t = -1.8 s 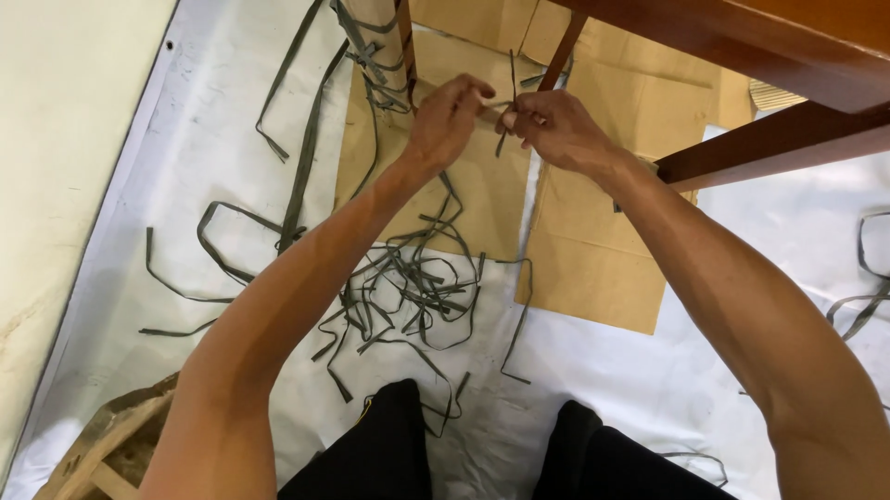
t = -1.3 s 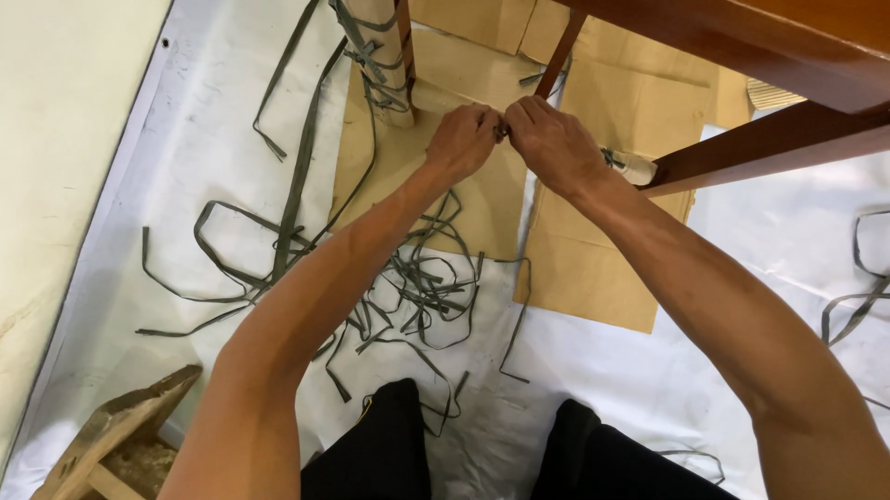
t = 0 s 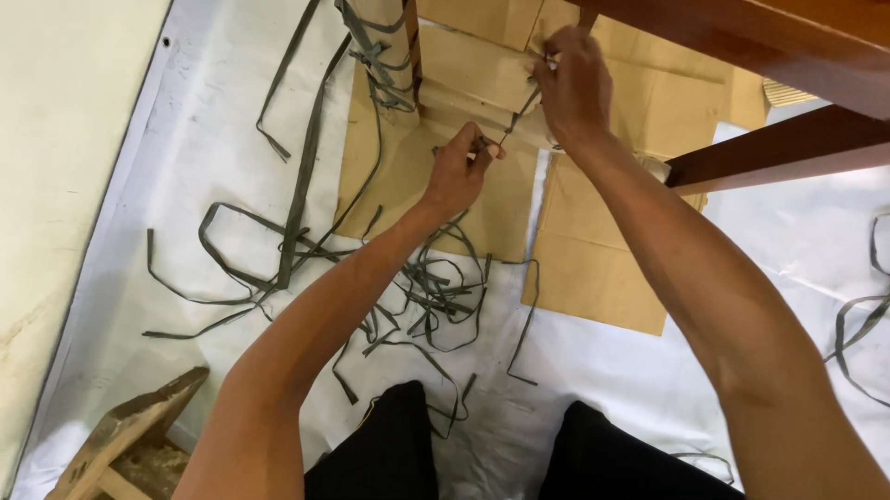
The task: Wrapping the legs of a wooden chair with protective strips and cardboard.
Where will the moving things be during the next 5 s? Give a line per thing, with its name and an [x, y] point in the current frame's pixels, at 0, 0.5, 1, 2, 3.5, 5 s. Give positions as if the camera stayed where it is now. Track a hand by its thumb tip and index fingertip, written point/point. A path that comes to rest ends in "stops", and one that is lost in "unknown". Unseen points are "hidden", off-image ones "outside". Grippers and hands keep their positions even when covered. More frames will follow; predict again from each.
left hand: [495, 148]/[485, 151] [496, 144]/[487, 156] [502, 101]/[496, 97] [502, 109]/[502, 101] [498, 114]/[498, 106] [484, 140]/[496, 101]
right hand: [530, 54]/[547, 66] [502, 136]/[502, 135] [504, 128]/[506, 125] [528, 98]/[529, 101] [518, 106]/[513, 114] [575, 114]/[589, 80]

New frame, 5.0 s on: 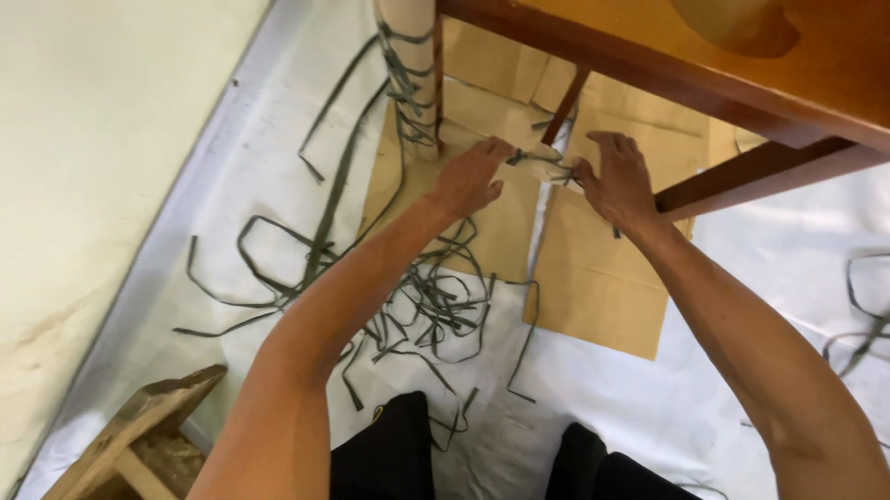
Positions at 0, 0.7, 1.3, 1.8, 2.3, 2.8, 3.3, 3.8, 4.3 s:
left hand: [499, 184]/[510, 152] [469, 184]/[482, 151] [449, 212]/[454, 200] [450, 217]/[454, 203] [449, 219]/[454, 207] stops
right hand: [578, 163]/[589, 136] [607, 171]/[625, 150] [601, 177]/[616, 152] [602, 178]/[612, 155] [606, 179]/[614, 156] stops

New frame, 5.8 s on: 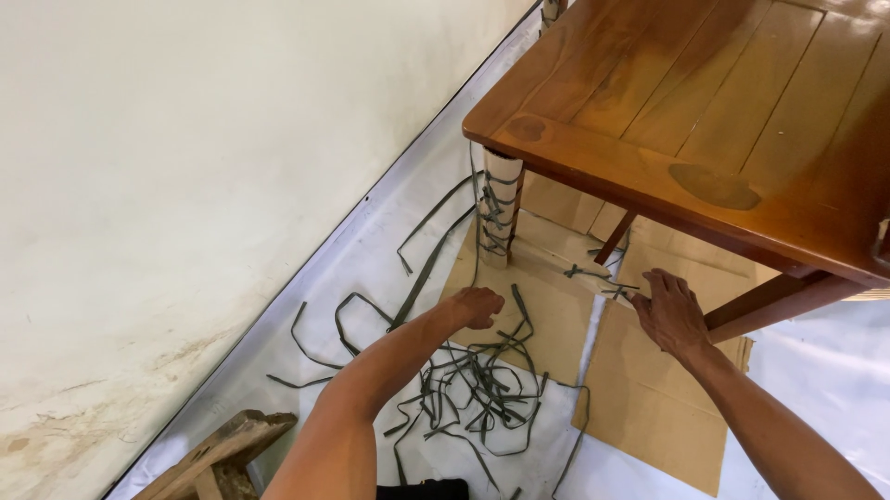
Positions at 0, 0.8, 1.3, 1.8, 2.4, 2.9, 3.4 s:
right hand: [637, 295]/[646, 275] [635, 294]/[644, 274] [632, 294]/[644, 276] [636, 295]/[645, 276] [640, 297]/[647, 279] [639, 285]/[642, 273] [626, 288]/[629, 283]

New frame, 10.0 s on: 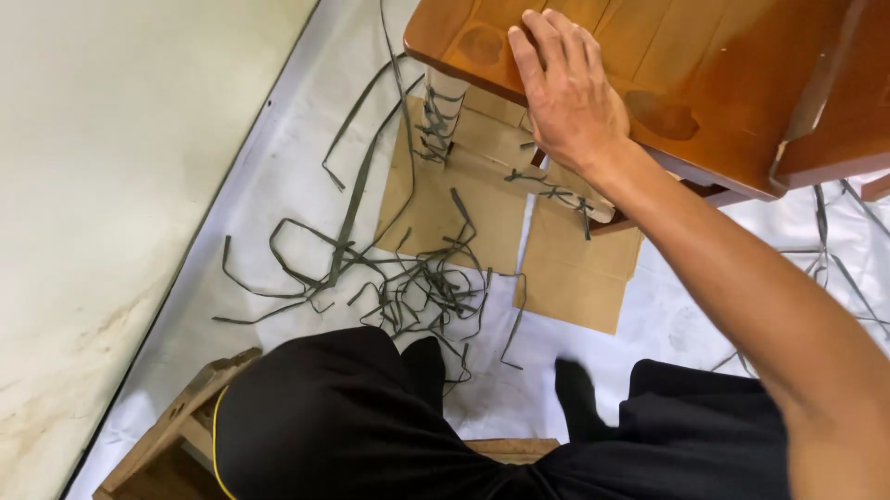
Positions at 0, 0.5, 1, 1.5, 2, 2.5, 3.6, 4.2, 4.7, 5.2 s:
dark green tying strip: [471, 229] [471, 229] [490, 242] [505, 252] [534, 280] [536, 265] [544, 236] [513, 208] [506, 209] [498, 194]
right hand: [544, 84]/[517, 29] [544, 85]/[527, 27] [481, 187]/[468, 161] [490, 274]/[486, 263] [526, 286]/[529, 286] [536, 259]/[532, 259] [555, 196]/[553, 202] [505, 147]/[510, 146] [492, 166]/[497, 167] [503, 165]/[495, 168]

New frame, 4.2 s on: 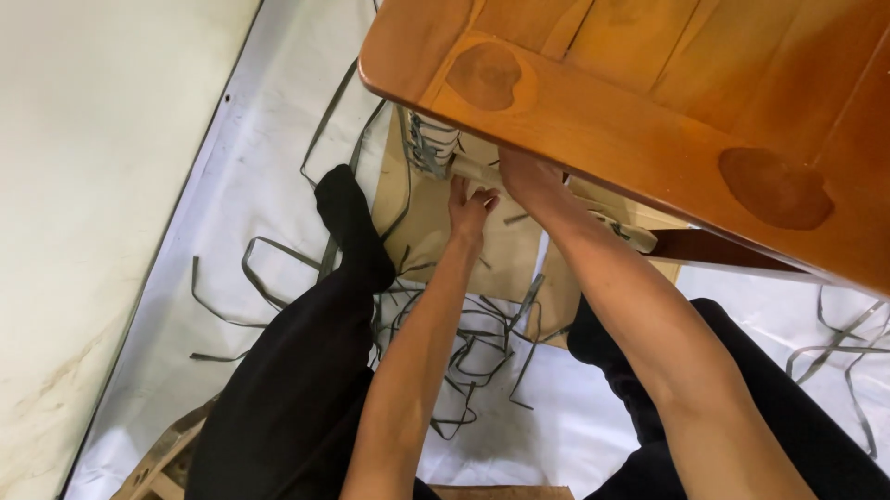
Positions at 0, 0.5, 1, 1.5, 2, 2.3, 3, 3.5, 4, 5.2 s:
dark green tying strip: [515, 217] [507, 211] [497, 199] [495, 207] [487, 200] [482, 206] [492, 200] [496, 213] [499, 224] [506, 188]
left hand: [484, 193]/[465, 173] [476, 188]/[472, 183] [470, 194]/[469, 192] [470, 193]/[468, 183] [474, 199]/[474, 194] [474, 212]/[468, 209] [487, 206]/[482, 203] [512, 181]/[506, 186] [508, 179]/[508, 180] [468, 216]/[488, 224]
right hand: [504, 139]/[511, 135] [489, 157]/[496, 157] [501, 164]/[492, 166] [493, 165]/[498, 173] [494, 186]/[483, 170] [498, 190]/[490, 180] [488, 213]/[476, 206] [490, 221]/[482, 220] [504, 223]/[493, 233] [503, 148]/[501, 169]

